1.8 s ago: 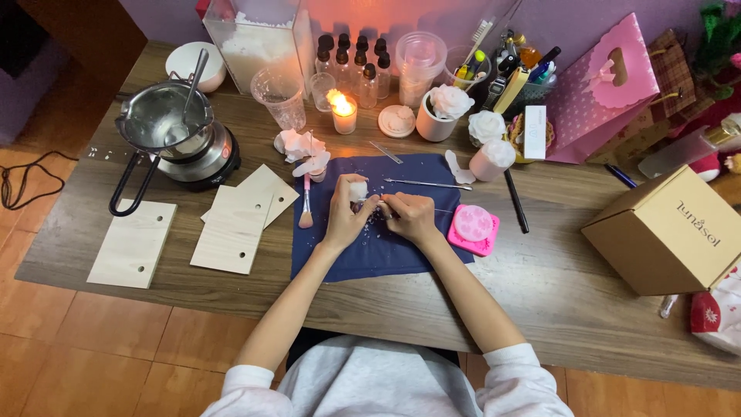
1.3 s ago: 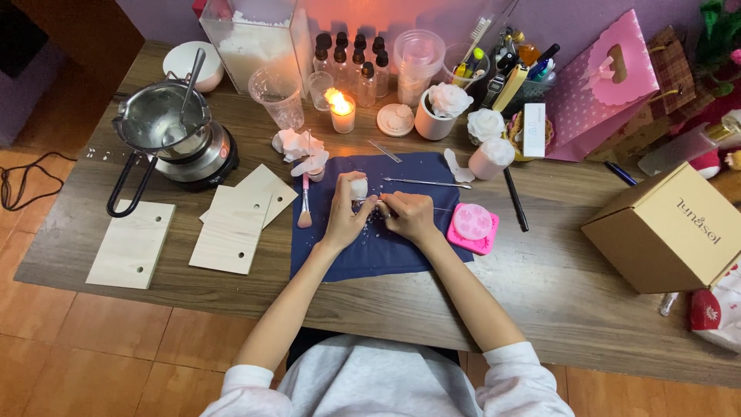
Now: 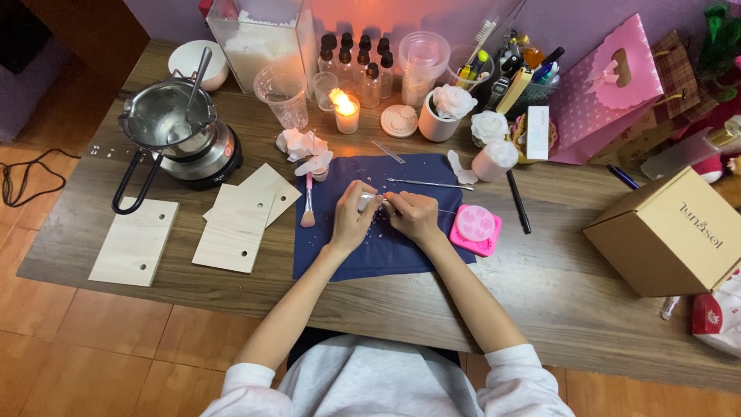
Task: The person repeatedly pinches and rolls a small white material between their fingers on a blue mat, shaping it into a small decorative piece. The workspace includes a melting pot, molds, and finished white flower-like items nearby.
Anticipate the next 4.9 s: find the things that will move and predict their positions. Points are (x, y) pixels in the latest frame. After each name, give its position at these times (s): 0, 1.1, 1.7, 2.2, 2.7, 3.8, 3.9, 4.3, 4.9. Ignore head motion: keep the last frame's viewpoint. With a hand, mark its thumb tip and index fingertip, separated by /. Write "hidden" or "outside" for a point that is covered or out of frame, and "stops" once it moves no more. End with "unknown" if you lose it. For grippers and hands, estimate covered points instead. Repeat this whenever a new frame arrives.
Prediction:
left hand: (381, 196)/(374, 193) (379, 196)/(368, 182) (381, 197)/(370, 188) (381, 196)/(369, 189) (380, 197)/(366, 183) (382, 196)/(368, 189) (382, 197)/(364, 181) (378, 195)/(364, 179) (379, 196)/(369, 186)

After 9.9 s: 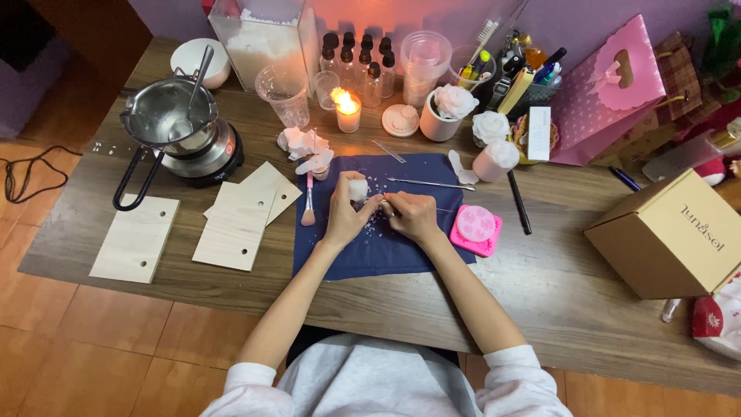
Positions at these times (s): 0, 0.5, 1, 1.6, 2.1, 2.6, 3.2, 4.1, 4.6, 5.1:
left hand: (383, 196)/(363, 182) (381, 194)/(364, 180) (382, 196)/(364, 182) (382, 198)/(365, 185) (381, 199)/(366, 188) (381, 198)/(366, 187) (381, 199)/(367, 188) (382, 195)/(370, 196) (381, 194)/(367, 181) (380, 196)/(368, 186)

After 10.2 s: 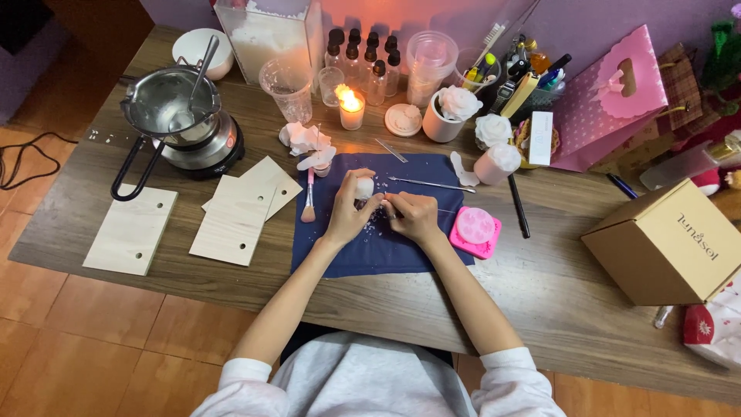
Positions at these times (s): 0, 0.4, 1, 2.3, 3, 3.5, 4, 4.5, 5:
left hand: (383, 193)/(373, 176) (382, 195)/(374, 185) (384, 194)/(369, 179) (385, 198)/(370, 192) (381, 194)/(370, 180) stops

